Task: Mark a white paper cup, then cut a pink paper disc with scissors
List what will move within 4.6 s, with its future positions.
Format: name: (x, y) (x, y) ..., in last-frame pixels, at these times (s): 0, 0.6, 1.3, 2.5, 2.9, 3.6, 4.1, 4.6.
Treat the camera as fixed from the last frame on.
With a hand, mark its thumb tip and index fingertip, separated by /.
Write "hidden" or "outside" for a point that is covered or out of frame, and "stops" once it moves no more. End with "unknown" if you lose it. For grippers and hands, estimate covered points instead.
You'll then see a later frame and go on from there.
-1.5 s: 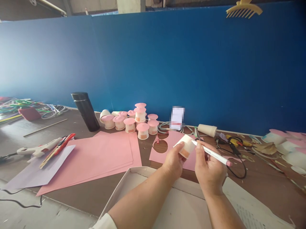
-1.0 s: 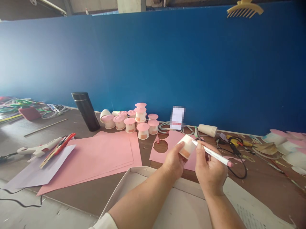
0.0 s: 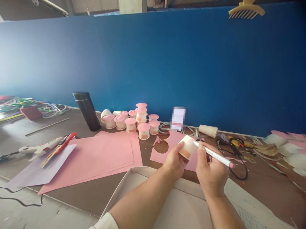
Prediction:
white marker with pink end: (214, 155) (214, 154) (213, 154) (211, 154) (209, 154) (212, 156) (209, 154) (205, 154)
right hand: (201, 146)/(200, 143) (201, 146)/(200, 144) (201, 146)/(200, 144) (198, 147)/(197, 145) (197, 147)/(196, 145) (198, 148)/(197, 144) (196, 148)/(194, 144) (194, 147)/(193, 144)

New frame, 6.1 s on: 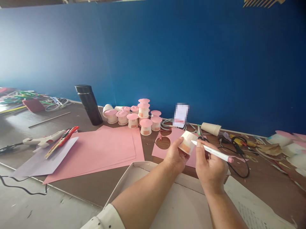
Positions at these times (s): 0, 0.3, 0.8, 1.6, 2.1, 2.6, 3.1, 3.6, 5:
white paper cup with drawn markings: (188, 142) (188, 142) (188, 142) (193, 146) (197, 148) (196, 148) (186, 143) stops
white marker with pink end: (212, 151) (212, 151) (213, 151) (221, 156) (225, 159) (219, 155) (228, 149) (213, 151) (211, 150)
left hand: (183, 138)/(186, 138) (183, 138)/(186, 138) (182, 137)/(185, 138) (188, 139)/(192, 140) (191, 140)/(197, 140) (209, 154)/(207, 146) (190, 141)/(186, 139) (191, 140)/(188, 137) (189, 139)/(188, 138)
right hand: (199, 144)/(198, 141) (200, 144)/(198, 142) (200, 144)/(199, 142) (212, 137)/(204, 136) (210, 137)/(201, 135) (209, 142)/(200, 143) (220, 140)/(216, 136) (201, 145)/(199, 141) (201, 143)/(200, 140)

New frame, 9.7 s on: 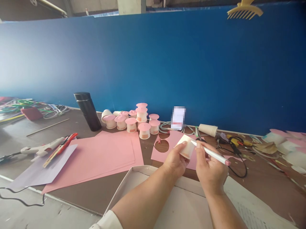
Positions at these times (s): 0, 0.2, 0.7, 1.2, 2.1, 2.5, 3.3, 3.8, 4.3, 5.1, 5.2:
white paper cup with drawn markings: (186, 146) (186, 146) (186, 145) (185, 145) (185, 145) (185, 145) (183, 144) (183, 144) (182, 144) (194, 152) (196, 152)
white marker with pink end: (210, 153) (210, 152) (211, 152) (210, 152) (211, 153) (210, 152) (208, 152) (207, 152) (205, 151) (216, 153) (217, 153)
left hand: (186, 141)/(186, 141) (186, 141)/(186, 141) (184, 141)/(185, 141) (184, 141)/(184, 141) (183, 140)/(183, 140) (183, 140)/(184, 141) (182, 140)/(183, 140) (181, 139)/(182, 139) (180, 139)/(181, 140) (193, 146)/(195, 145) (196, 148)/(197, 145)
right hand: (200, 145)/(197, 143) (200, 145)/(198, 143) (201, 145)/(198, 143) (200, 145)/(198, 143) (201, 145)/(199, 143) (200, 145)/(199, 144) (197, 146)/(196, 144) (197, 146)/(196, 144) (196, 146)/(195, 145) (207, 139)/(200, 139) (209, 139)/(201, 139)

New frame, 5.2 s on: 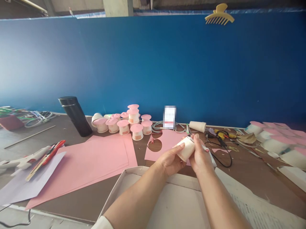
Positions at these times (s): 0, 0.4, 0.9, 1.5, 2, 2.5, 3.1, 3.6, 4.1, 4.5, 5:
white paper cup with drawn markings: (185, 148) (180, 144) (174, 140) stops
white marker with pink end: (205, 148) (207, 145) (199, 149) (196, 148) stops
left hand: (185, 145)/(187, 142) (183, 145)/(181, 140) (178, 141)/(176, 137) (180, 141)/(179, 138) (182, 142)/(181, 139) (182, 142)/(181, 140) (182, 142)/(180, 140) (181, 142)/(179, 140) (180, 141)/(178, 140) stops
right hand: (196, 134)/(190, 136) (200, 137)/(201, 133) (189, 142)/(188, 139) (185, 142)/(185, 140) stops

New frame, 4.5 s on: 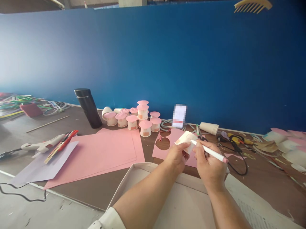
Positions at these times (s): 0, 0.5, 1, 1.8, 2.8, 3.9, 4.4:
white marker with pink end: (209, 151) (209, 151) (216, 151) (211, 151) (217, 151) stops
right hand: (198, 143)/(198, 142) (198, 143)/(198, 142) (204, 142)/(203, 141) (200, 143)/(199, 143) (206, 141)/(205, 141) stops

